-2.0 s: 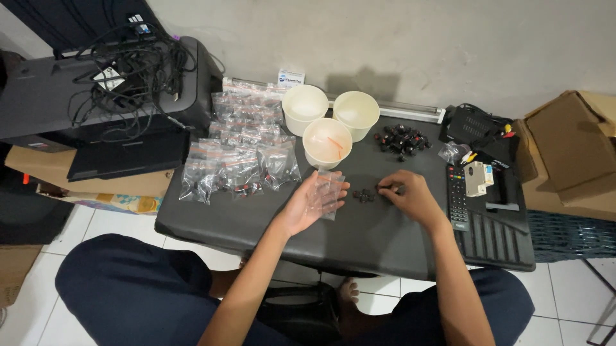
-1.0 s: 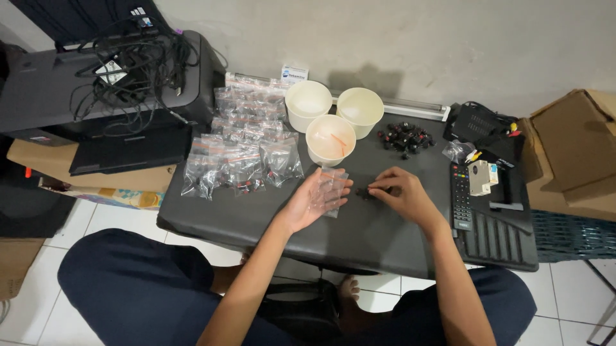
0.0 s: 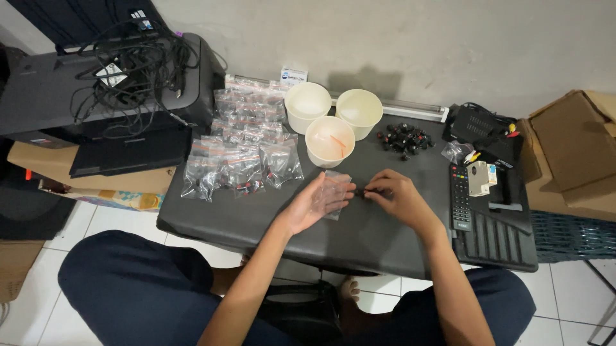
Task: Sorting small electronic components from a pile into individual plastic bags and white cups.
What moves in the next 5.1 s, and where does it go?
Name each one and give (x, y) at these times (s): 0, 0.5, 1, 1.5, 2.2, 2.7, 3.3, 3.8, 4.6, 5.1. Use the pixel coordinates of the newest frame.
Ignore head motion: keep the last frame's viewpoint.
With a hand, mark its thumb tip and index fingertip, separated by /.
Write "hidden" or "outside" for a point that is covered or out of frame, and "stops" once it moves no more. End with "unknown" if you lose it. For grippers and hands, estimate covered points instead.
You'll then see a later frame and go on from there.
small black component: (364, 192) (355, 178) hidden hidden hidden hidden hidden hidden hidden hidden
small black component: hidden hidden hidden (372, 194) (353, 175) hidden hidden hidden hidden hidden
small black component: hidden hidden hidden hidden hidden (368, 190) (364, 176) hidden hidden hidden
small black component: hidden hidden hidden hidden hidden hidden (363, 196) (363, 196) (368, 177) hidden
left hand: (324, 171)/(349, 182) (334, 179)/(356, 181) (330, 174)/(350, 175) stops
right hand: (366, 194)/(365, 189) (358, 180)/(357, 174) (375, 175)/(373, 175) (374, 198)/(376, 191) (357, 174)/(350, 174) (374, 193)/(368, 184) (368, 180)/(365, 173) (363, 177)/(359, 176) (369, 184)/(369, 175) (358, 172)/(354, 164)

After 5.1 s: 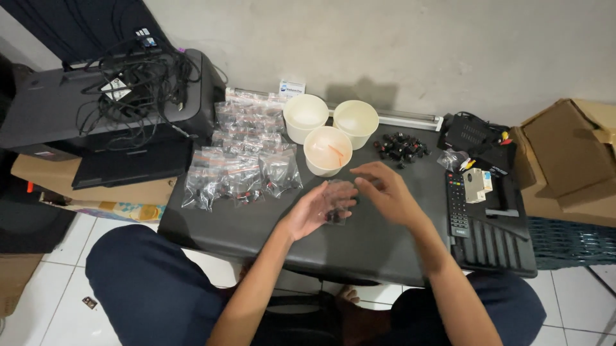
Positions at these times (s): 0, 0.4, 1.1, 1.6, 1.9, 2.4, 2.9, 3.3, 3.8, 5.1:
small black component: hidden (364, 198) (362, 198) (364, 191) (363, 181) (348, 187) (347, 191) hidden hidden hidden
right hand: (355, 179)/(352, 171) (366, 201)/(364, 193) (365, 199)/(364, 196) (369, 192)/(368, 192) (369, 182)/(368, 180) (357, 186)/(354, 185) (356, 189)/(352, 189) (364, 185)/(360, 184) (424, 169)/(430, 156) (420, 175)/(421, 171)

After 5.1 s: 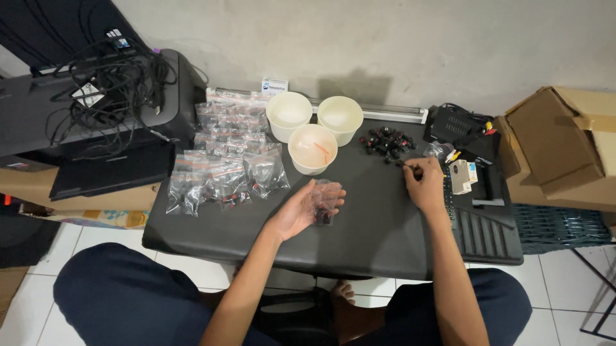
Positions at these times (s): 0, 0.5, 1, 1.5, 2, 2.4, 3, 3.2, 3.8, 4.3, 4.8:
clear zip bag with black components: (325, 203) (325, 202) (326, 201) (329, 200) (329, 201) (329, 201) (323, 197) (330, 188) (331, 187) (332, 184) (330, 182)
small black component: (400, 164) (397, 163) (376, 165) (342, 180) (339, 186) hidden hidden hidden hidden hidden hidden
left hand: (314, 178)/(339, 183) (313, 176)/(339, 182) (313, 175)/(339, 181) (317, 178)/(341, 182) (318, 178)/(342, 187) (317, 176)/(343, 183) (322, 172)/(327, 177) (332, 180)/(339, 185) (321, 184)/(326, 181) (335, 207)/(326, 176) (321, 191)/(320, 178)
right hand: (407, 169)/(408, 164) (402, 167)/(405, 165) (382, 167)/(381, 168) (349, 180)/(348, 177) (349, 183)/(344, 181) (348, 183)/(345, 181) (334, 190)/(334, 193) (342, 186)/(341, 187) (343, 183)/(341, 187) (346, 183)/(345, 186) (344, 181)/(341, 179)

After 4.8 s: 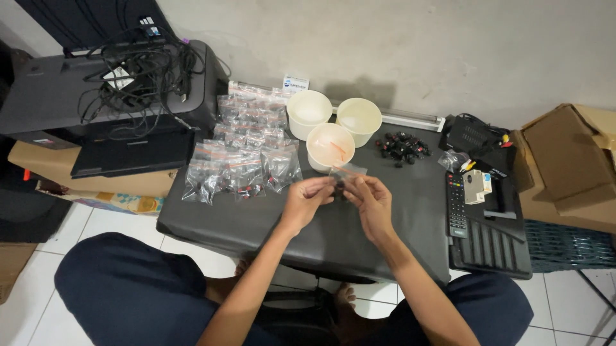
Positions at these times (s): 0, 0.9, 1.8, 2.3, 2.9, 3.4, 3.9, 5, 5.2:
clear zip bag with black components: (345, 181) (342, 185) (348, 184) (351, 184) (353, 179) (357, 177) (357, 183) (345, 192) (347, 192)
left hand: (335, 189)/(335, 176) (338, 189)/(332, 169) (343, 190)/(340, 171) (344, 185)/(339, 171) (343, 175)/(337, 168) (348, 175)/(340, 167) (353, 185)/(348, 171) (336, 186)/(330, 167) (339, 187)/(332, 164)

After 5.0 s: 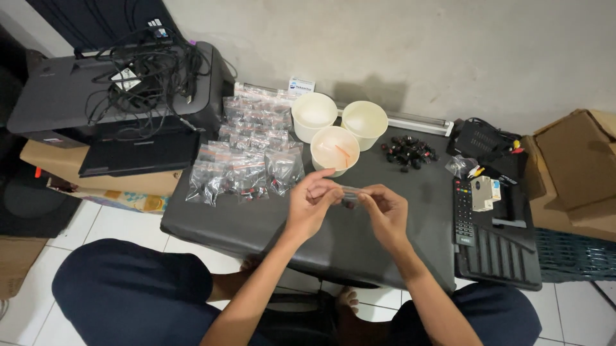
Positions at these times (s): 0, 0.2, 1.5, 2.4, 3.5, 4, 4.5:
clear zip bag with black components: (349, 197) (351, 197) (339, 199) (315, 178) (250, 189) stops
empty clear zip bag: hidden hidden hidden hidden hidden (364, 152) (370, 166)
left hand: (341, 190)/(335, 171) (344, 192)/(337, 168) (335, 194)/(339, 171) (306, 172)/(302, 151) (372, 164)/(369, 148) (356, 148)/(365, 135) (375, 163)/(361, 138)
right hand: (358, 193)/(357, 191) (357, 191)/(355, 191) (346, 196)/(346, 196) (328, 173)/(326, 166) (378, 154)/(374, 148) (371, 157)/(374, 147) (389, 159)/(387, 154)

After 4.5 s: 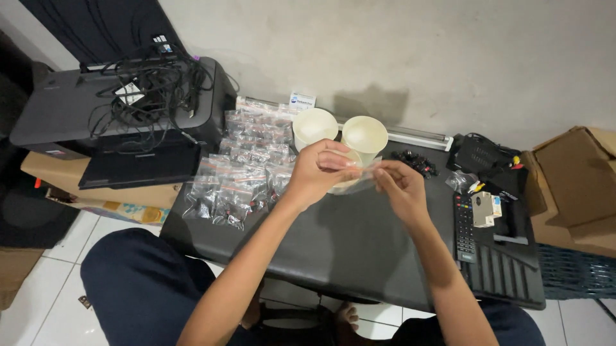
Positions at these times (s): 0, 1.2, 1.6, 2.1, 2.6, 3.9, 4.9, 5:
empty clear zip bag: (357, 179) (343, 203) (348, 201) (351, 198) (351, 205) (363, 206) (349, 224) (350, 222)
left hand: (360, 176)/(348, 150) (350, 205)/(345, 184) (353, 213)/(357, 184) (361, 216)/(361, 178) (361, 211)/(362, 187) (365, 230)/(361, 210) (349, 202)/(362, 216) (350, 200)/(362, 215)
right hand: (377, 171)/(375, 166) (359, 205)/(356, 202) (351, 217)/(350, 207) (358, 200)/(361, 202) (357, 204)/(355, 203) (379, 204)/(375, 206) (342, 238)/(359, 231) (338, 239)/(359, 233)

